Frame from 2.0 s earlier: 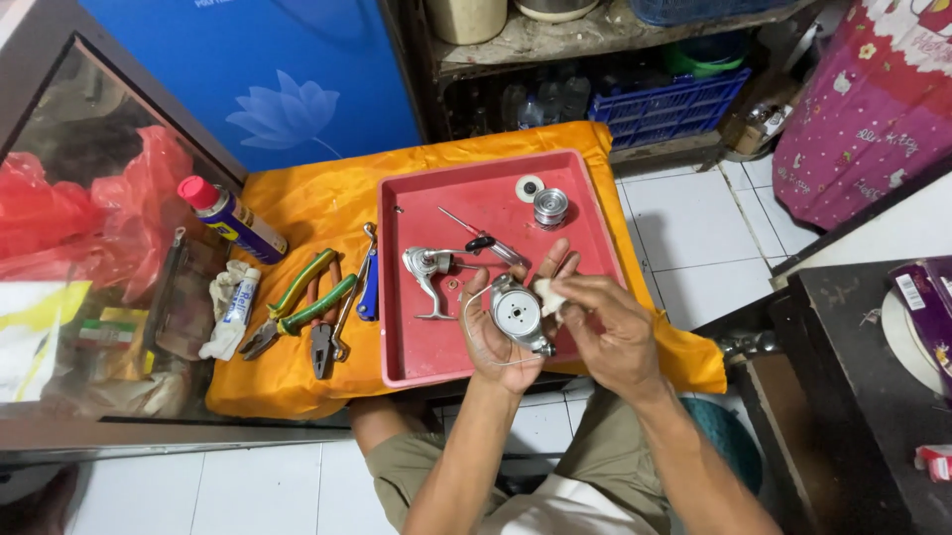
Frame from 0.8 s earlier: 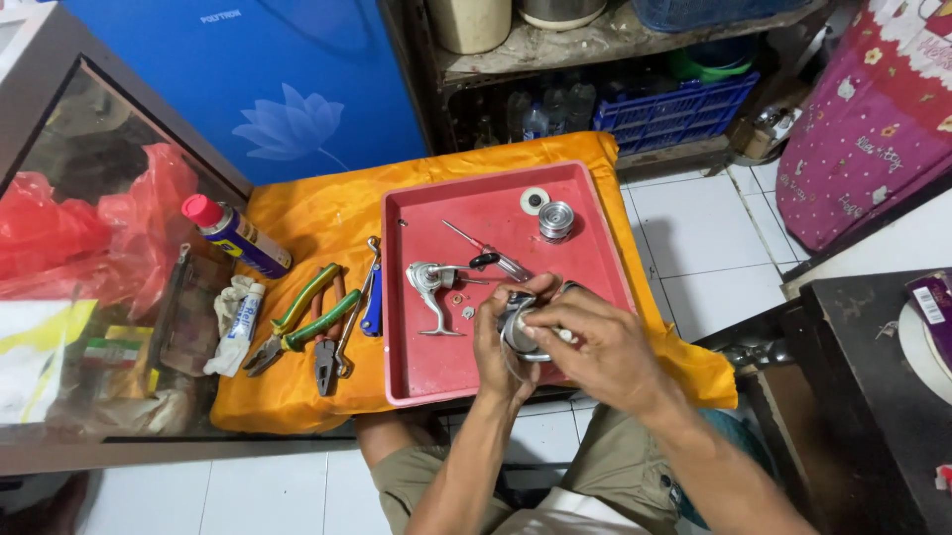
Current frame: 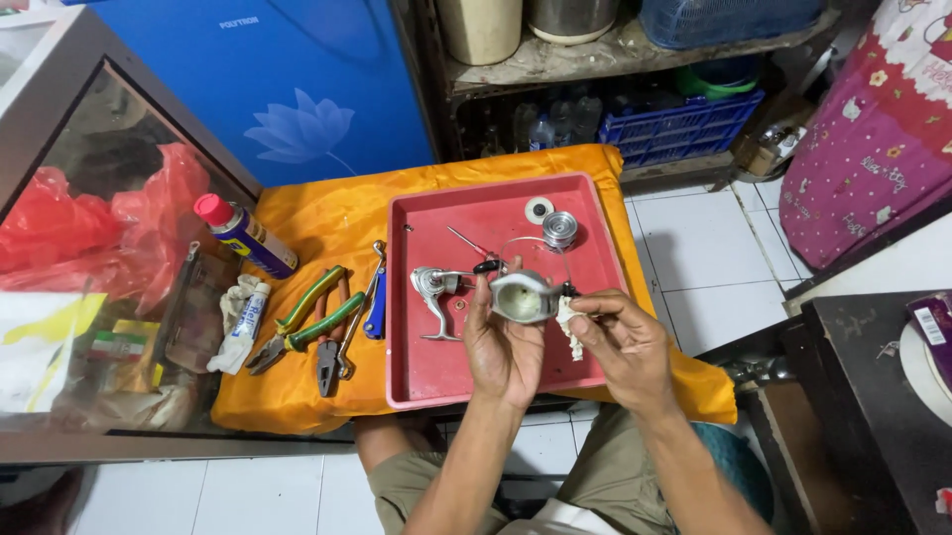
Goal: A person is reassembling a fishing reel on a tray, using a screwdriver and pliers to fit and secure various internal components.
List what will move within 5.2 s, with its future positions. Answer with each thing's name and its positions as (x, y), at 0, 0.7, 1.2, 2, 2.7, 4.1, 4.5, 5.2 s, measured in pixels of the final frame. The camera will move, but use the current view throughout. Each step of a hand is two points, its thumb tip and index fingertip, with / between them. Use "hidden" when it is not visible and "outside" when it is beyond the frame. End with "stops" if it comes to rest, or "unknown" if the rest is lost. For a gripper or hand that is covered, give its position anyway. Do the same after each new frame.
silver reel rotor with wire bail: (522, 299) (521, 291) (512, 304) (515, 313) (518, 301) (515, 320) (520, 317) (515, 329)
crumpled white tissue: (570, 322) (566, 313) (577, 322) (555, 349) (553, 340) (570, 359) (566, 353) (585, 291)
left hand: (481, 282)/(503, 268) (475, 286)/(506, 256) (460, 300)/(494, 263) (482, 316)/(502, 274) (474, 285)/(507, 261) (478, 312)/(503, 275) (484, 303)/(508, 271) (482, 297)/(511, 281)
right hand: (572, 323)/(572, 306) (571, 312)/(570, 295) (590, 316)/(585, 291) (555, 345)/(526, 318) (557, 345)/(532, 316) (527, 344)/(520, 333) (536, 341)/(524, 332) (546, 267)/(534, 267)

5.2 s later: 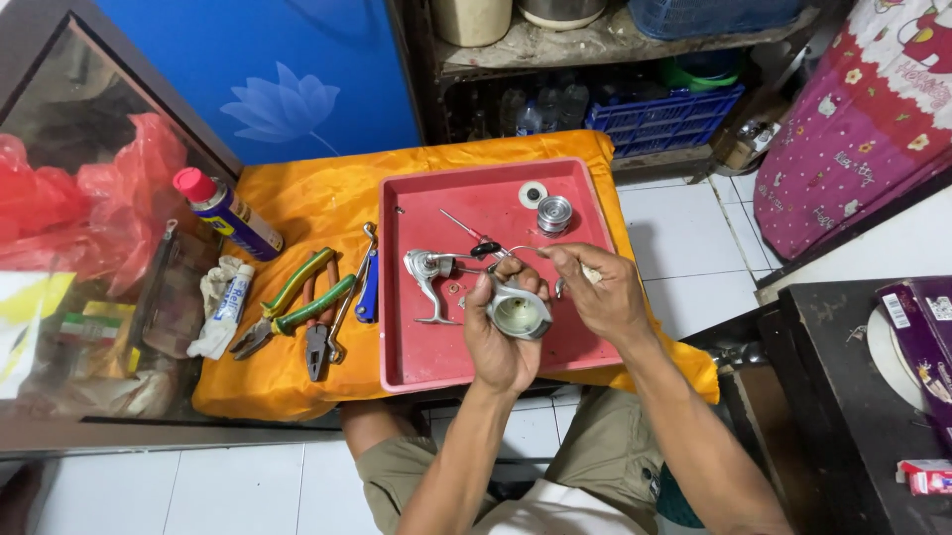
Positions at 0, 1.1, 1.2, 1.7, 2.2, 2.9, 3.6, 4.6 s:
silver reel rotor with wire bail: (518, 312) (539, 310) (543, 310) (544, 307) (538, 302) (526, 298) (535, 308) (530, 315)
crumpled white tissue: (591, 273) (575, 252) (571, 254) hidden hidden (567, 315) (592, 302) (594, 319)
left hand: (484, 279)/(514, 264) (521, 310)/(554, 275) (527, 312)/(560, 276) (541, 302)/(558, 263) (530, 322)/(553, 267) (551, 324)/(516, 265) (575, 325)/(532, 275) (561, 334)/(525, 283)
right hand: (552, 249)/(539, 249) (537, 235)/(544, 263) (534, 244)/(541, 267) (524, 289)/(510, 278) (528, 288)/(522, 278) (567, 267)/(538, 278) (556, 316)/(534, 267) (582, 277)/(553, 256)

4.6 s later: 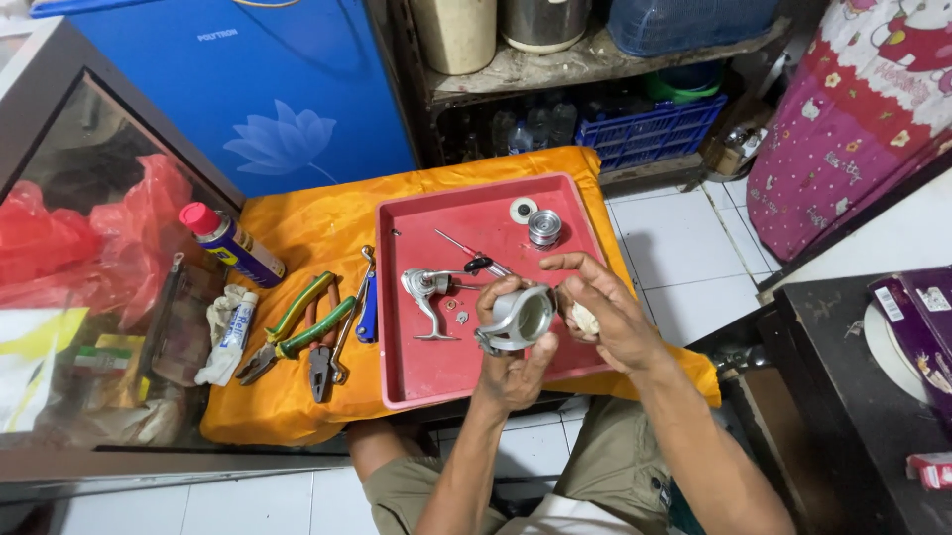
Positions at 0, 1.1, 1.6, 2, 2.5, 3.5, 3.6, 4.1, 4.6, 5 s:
silver reel rotor with wire bail: (521, 318) (516, 346) (494, 316) (509, 311) (516, 312) (531, 323) (532, 324) (534, 325) (537, 331) (534, 334)
crumpled white tissue: (583, 320) hidden (585, 286) hidden hidden (568, 305) (567, 306) hidden hidden hidden
left hand: (551, 335)/(514, 288) (528, 353)/(508, 324) (510, 318)/(480, 283) (476, 318)/(505, 277) (493, 318)/(518, 279) (554, 344)/(536, 289) (554, 343)/(537, 290) (560, 345)/(544, 292) (563, 355)/(552, 303) (561, 346)/(544, 308)
right hand: (569, 280)/(541, 262) (516, 285)/(509, 295) (549, 274)/(541, 255) (545, 328)/(528, 314) (550, 332)/(535, 319) (539, 322)/(528, 261) (538, 324)/(526, 261) (539, 348)/(521, 309) (545, 369)/(564, 332) (544, 369)/(571, 341)

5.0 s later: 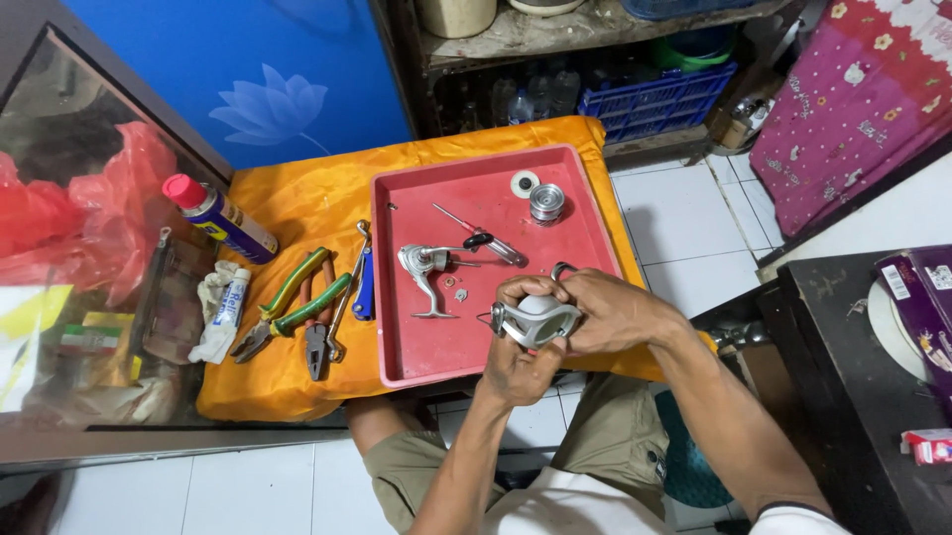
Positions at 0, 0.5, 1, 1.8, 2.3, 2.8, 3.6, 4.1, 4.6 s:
silver reel rotor with wire bail: (537, 320) (542, 352) (553, 364) (504, 307) (514, 307) (516, 301) (496, 290) (505, 295) (513, 289)
crumpled white tissue: hidden (600, 343) (595, 346) (595, 315) (551, 311) (569, 303) (594, 293) hidden hidden
left hand: (566, 333)/(549, 294) (593, 372)/(560, 332) (602, 389)/(579, 352) (459, 306)/(492, 275) (471, 306)/(504, 276) (497, 311)/(526, 282) (442, 282)/(489, 263) (459, 290)/(505, 265) (480, 298)/(518, 269)
right hand: (546, 355)/(575, 326) (617, 358)/(567, 343) (598, 392)/(531, 333) (601, 304)/(585, 285) (550, 324)/(547, 310) (542, 318)/(538, 302) (611, 285)/(602, 266) (531, 326)/(512, 314) (546, 303)/(528, 291)

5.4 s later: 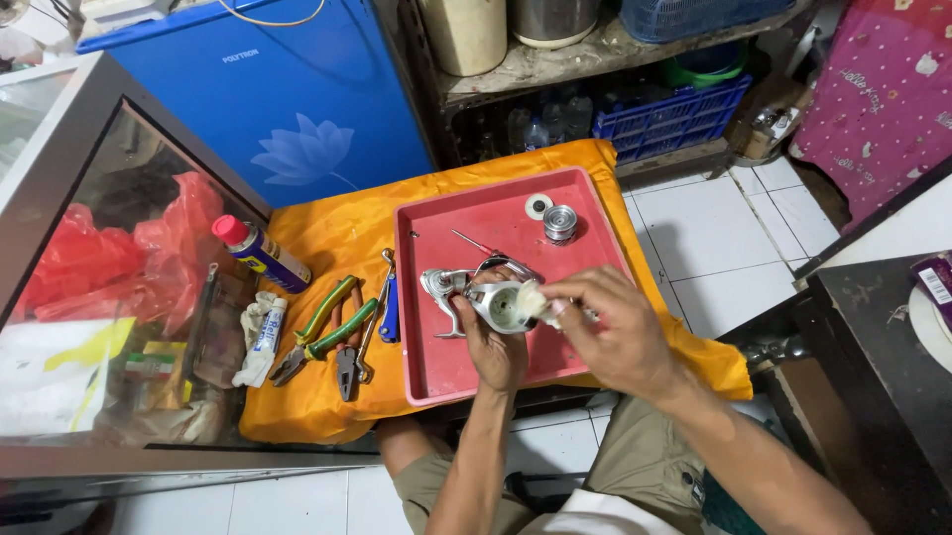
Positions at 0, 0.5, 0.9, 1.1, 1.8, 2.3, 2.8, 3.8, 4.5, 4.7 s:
crumpled white tissue: (538, 305) (542, 319) (544, 330) (536, 311) (546, 298) (554, 301) (552, 299) (562, 298) (536, 286) (531, 287)
left hand: (453, 298)/(499, 280) (473, 308)/(513, 285) (482, 312)/(518, 286) (463, 301)/(507, 279) (496, 283)/(540, 301) (517, 308)/(532, 275) (451, 282)/(497, 265) (468, 275)/(513, 264) (487, 295)/(515, 292) (502, 279)/(530, 288)
right hand: (557, 304)/(541, 293) (529, 333)/(520, 320) (530, 342)/(517, 325) (533, 322)/(520, 306) (549, 311)/(532, 300) (541, 311)/(551, 318) (545, 295)/(534, 287) (562, 289)/(551, 286) (536, 309)/(531, 303) (541, 317)/(537, 321)

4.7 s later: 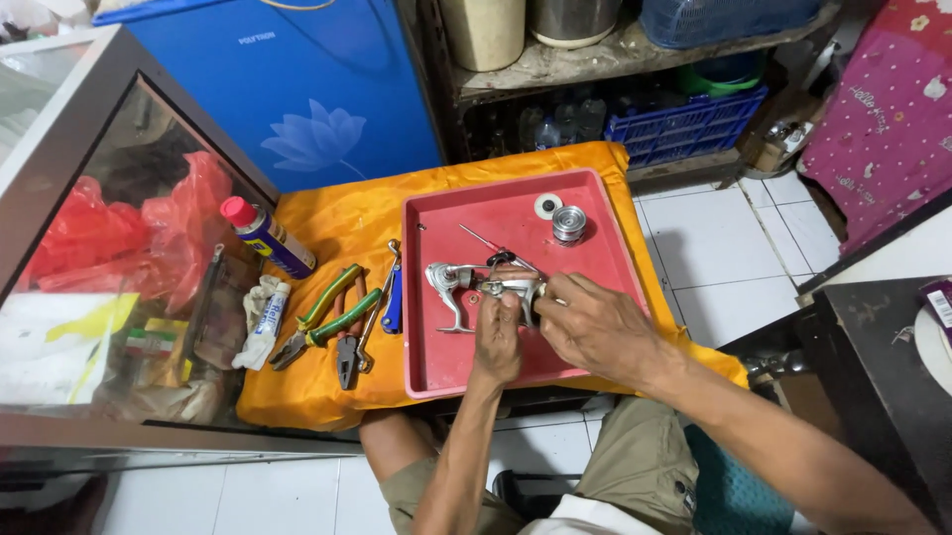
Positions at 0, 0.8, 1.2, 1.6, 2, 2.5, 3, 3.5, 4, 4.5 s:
silver reel rotor with wire bail: (515, 294) (508, 291) (497, 286) (489, 301) (485, 299) (501, 312) (509, 318) (511, 320) (494, 310) (486, 305)
crumpled white tissue: (538, 289) (514, 295) (521, 307) (527, 318) (580, 278) (580, 303) (583, 316) (543, 376) (559, 384) (544, 330)
left hand: (510, 279)/(537, 290) (474, 269)/(520, 264) (479, 277)/(515, 271) (469, 315)/(505, 277) (439, 286)/(487, 271) (461, 286)/(509, 287) (473, 299)/(519, 298) (483, 310)/(527, 301) (457, 292)/(499, 287) (449, 285)/(488, 278)
right hand: (547, 320)/(542, 323) (534, 309)/(522, 297) (517, 298)/(508, 298) (508, 319)/(525, 318) (581, 262)/(572, 260) (583, 289)/(575, 285) (593, 299)/(580, 291) (540, 366)/(517, 329) (550, 354)/(534, 334) (540, 316)/(531, 299)

